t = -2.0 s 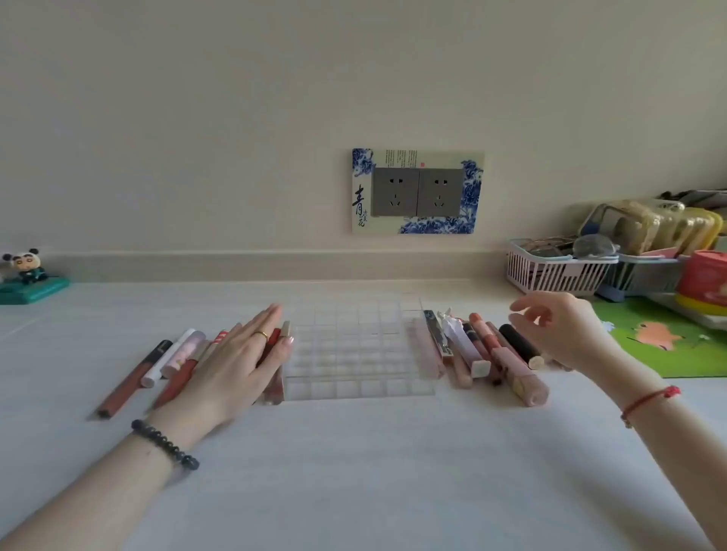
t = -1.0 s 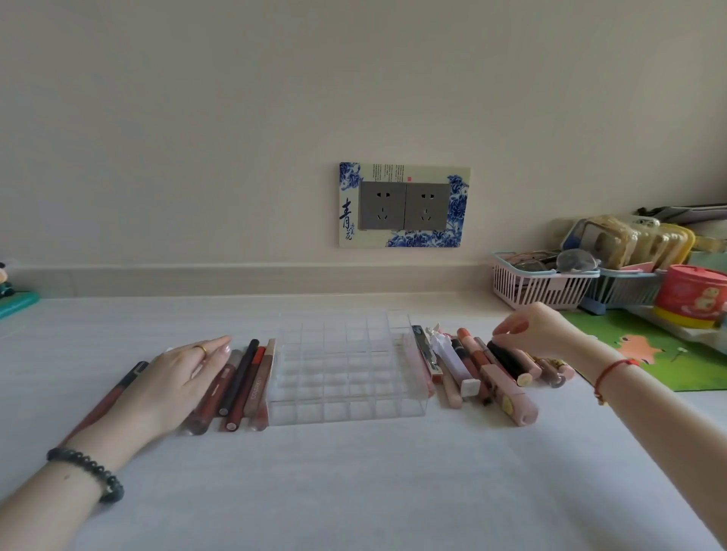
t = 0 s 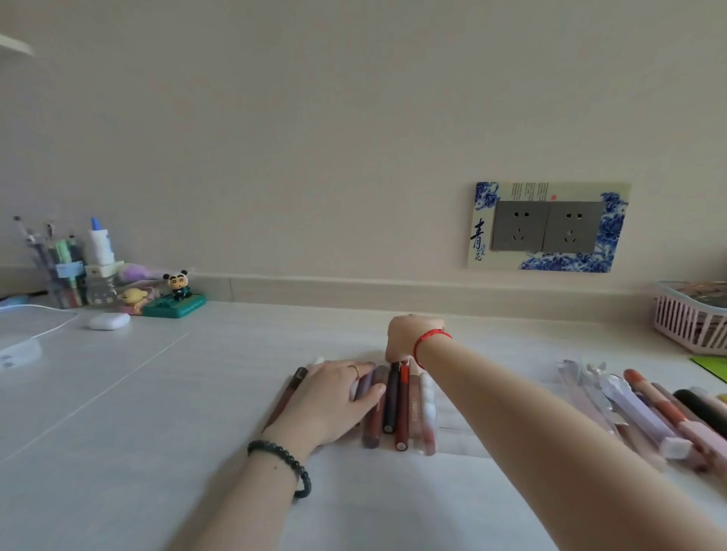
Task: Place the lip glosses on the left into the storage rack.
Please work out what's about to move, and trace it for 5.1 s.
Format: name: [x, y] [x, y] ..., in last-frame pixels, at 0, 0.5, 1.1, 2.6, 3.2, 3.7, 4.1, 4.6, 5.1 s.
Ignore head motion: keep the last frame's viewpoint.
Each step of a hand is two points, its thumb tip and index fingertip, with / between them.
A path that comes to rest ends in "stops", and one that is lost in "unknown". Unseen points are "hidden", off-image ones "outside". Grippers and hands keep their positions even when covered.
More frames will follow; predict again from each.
black Colorkey lip gloss: [392, 396] [389, 355] [445, 292] [451, 324] stops
red lip gloss: [402, 407] [402, 407] [402, 407] [402, 407] [402, 407] [402, 407] [386, 427] [426, 376] [551, 358]
left hand: [383, 378]/[381, 365] [380, 359]/[377, 353] [451, 334]/[447, 329] [447, 332]/[451, 322] [406, 321]/[410, 317] [403, 362]/[402, 355] [399, 369]/[400, 350] [403, 310]/[396, 287] [487, 308]/[476, 285]
right hand: [399, 352]/[399, 349] [385, 300]/[405, 317] [441, 266]/[438, 261] [449, 307]/[447, 275] [457, 306]/[458, 274] [511, 321]/[512, 294] [533, 337]/[532, 309] [499, 352]/[495, 327] [472, 340]/[471, 326]

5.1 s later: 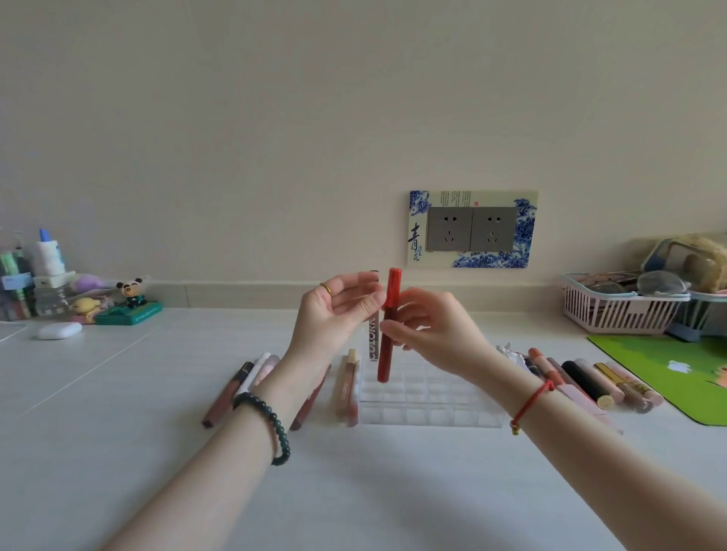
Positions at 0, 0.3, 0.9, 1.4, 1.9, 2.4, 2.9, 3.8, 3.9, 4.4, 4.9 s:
red lip gloss: [390, 324] [413, 286] [396, 313] stops
peach lip gloss with beige cap: [345, 384] [345, 384] [345, 384] [345, 384] [345, 384] [345, 384] [346, 376] [326, 319] [355, 325] [438, 295] [416, 311]
left hand: [384, 296]/[379, 279] [348, 315]/[347, 306] [357, 356]/[360, 348] [359, 356]/[361, 348] [350, 365]/[356, 354] [356, 369]/[356, 365] [352, 372]/[352, 365] [300, 323]/[314, 325] [329, 331]/[342, 335] [369, 312]/[374, 307] [333, 345]/[340, 337]
right hand: [381, 324]/[380, 313] [408, 284]/[407, 276] [392, 309]/[393, 299] [388, 310]/[388, 301] [389, 319]/[387, 310] [389, 323]/[386, 311] [397, 325]/[404, 298] [366, 346]/[365, 328] [380, 327]/[375, 319] [443, 278]/[444, 280] [417, 290]/[417, 288]

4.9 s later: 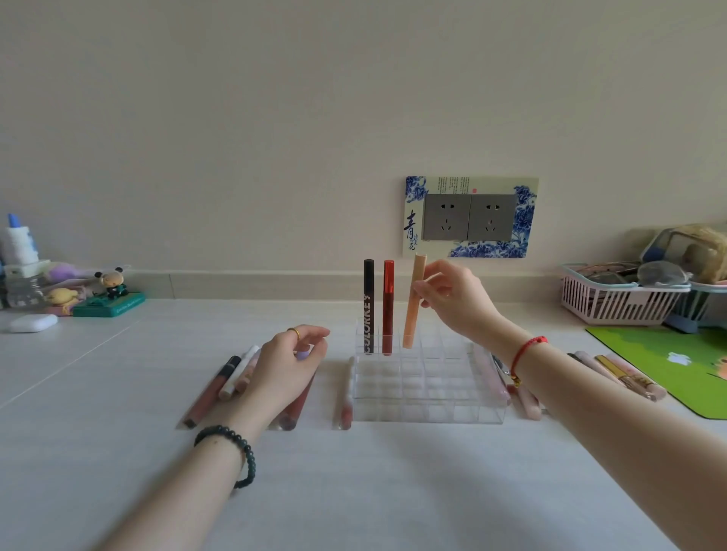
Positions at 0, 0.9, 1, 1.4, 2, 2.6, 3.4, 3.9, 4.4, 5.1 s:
brown lip gloss with frosted cap: [296, 403] [296, 403] [296, 403] [296, 403] [296, 403] [307, 365] [430, 339] [442, 285] [434, 306] [431, 311]
left hand: [325, 338]/[333, 330] [291, 335]/[301, 329] [282, 331]/[291, 325] [218, 327]/[223, 314] [238, 348]/[241, 339] [256, 344]/[262, 338] [411, 314]/[407, 278] [328, 329]/[336, 318] [324, 332]/[333, 322] [322, 334]/[332, 325]
right hand: [414, 280]/[415, 278] [409, 288]/[409, 283] [409, 289]/[409, 282] [427, 285]/[435, 273] [326, 386]/[311, 375] [279, 390]/[295, 370] [423, 366]/[420, 350] [429, 297]/[430, 287] [423, 315]/[427, 314] [418, 312]/[427, 321]

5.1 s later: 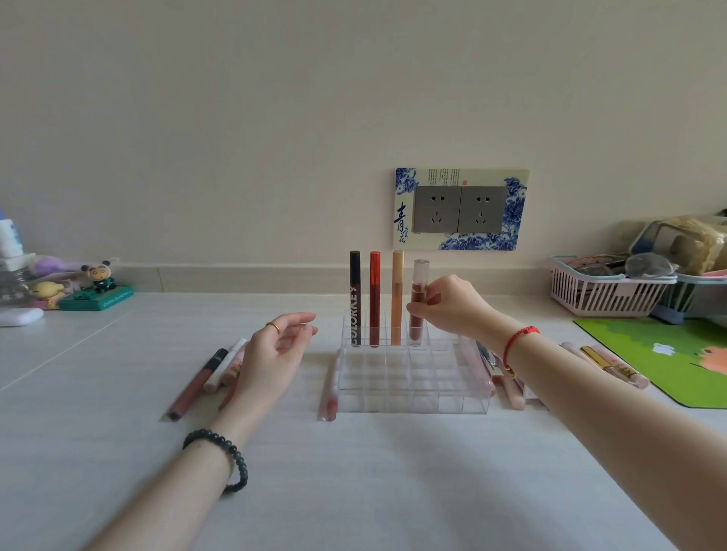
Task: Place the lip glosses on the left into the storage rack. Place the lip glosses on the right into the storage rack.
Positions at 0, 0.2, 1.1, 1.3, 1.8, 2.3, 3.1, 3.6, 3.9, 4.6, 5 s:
clear lip gloss with silver cap: [490, 362] [490, 362] [490, 362] [490, 362] [484, 349] [492, 339] [454, 279] [441, 301] stops
left hand: [308, 326]/[317, 317] [307, 327]/[317, 316] [389, 340]/[404, 341] [390, 346]/[406, 344] [367, 342]/[382, 341] [347, 338]/[363, 335] [367, 377]/[341, 334] [369, 396]/[339, 328] stops
right hand: [405, 304]/[414, 312] [403, 306]/[410, 309] [543, 340]/[543, 337] [512, 347]/[507, 342] [485, 338]/[497, 332] [489, 338]/[507, 345] [446, 281]/[450, 269] [435, 298]/[438, 296] [434, 298]/[434, 298] [447, 285]/[446, 276] [477, 339]/[476, 334]

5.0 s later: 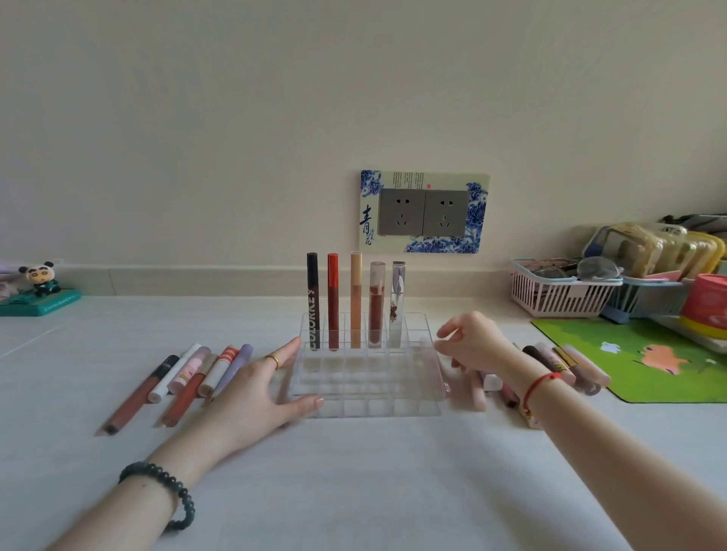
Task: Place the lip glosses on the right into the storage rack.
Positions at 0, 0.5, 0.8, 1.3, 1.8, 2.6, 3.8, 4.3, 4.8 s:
translucent pink lip gloss: [440, 373] [452, 376] [459, 312] [436, 266] [421, 301] [414, 309] stops
slim pale nude-pink lip gloss: [476, 390] [476, 390] [476, 390] [476, 390] [476, 390] [476, 390] [476, 390] [467, 374] [390, 292]
left hand: [319, 401]/[297, 333] [322, 400]/[298, 333] [321, 401]/[298, 332] [321, 401]/[297, 332] [321, 400]/[298, 332] [321, 401]/[298, 332] [321, 401]/[297, 332] [322, 401]/[298, 331] [309, 351]/[300, 316]
right hand: [436, 341]/[436, 336] [434, 350]/[456, 363] [452, 303]/[451, 308] [435, 261]/[448, 226] [419, 293]/[421, 259] [420, 281]/[431, 256] [468, 354]/[474, 349] [441, 339]/[473, 363] [398, 285]/[392, 288]

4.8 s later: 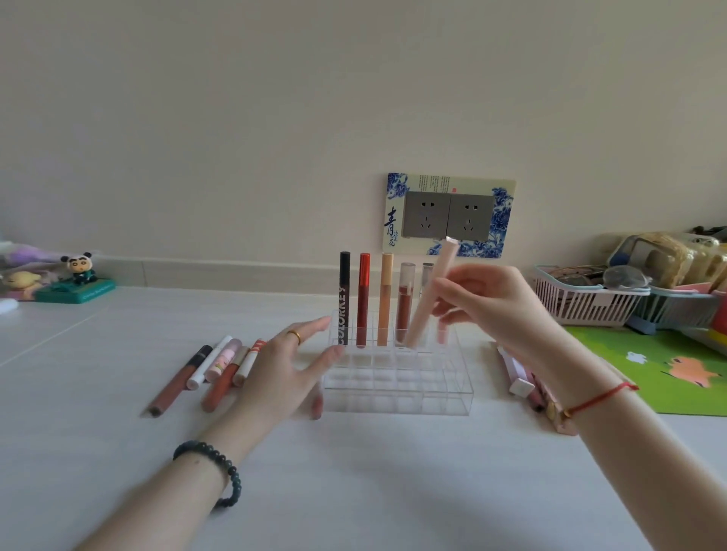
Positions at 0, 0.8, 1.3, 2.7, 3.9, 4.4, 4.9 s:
slim pale nude-pink lip gloss: [431, 292] [340, 311] [339, 321] stops
lavender lip gloss with white figurine cap: [513, 369] [513, 369] [513, 369] [514, 364] [446, 291] [374, 294] [360, 303]
left hand: [343, 347]/[332, 313] [344, 320]/[346, 322] [343, 325]/[343, 328] [353, 364]/[327, 324] [359, 396]/[327, 328] [361, 389]/[330, 326] unknown
right hand: [432, 286]/[425, 288] [344, 303]/[342, 297] [341, 311]/[342, 306] [505, 347]/[521, 360] [434, 304]/[435, 294] [367, 303]/[375, 294] [355, 312]/[359, 303]

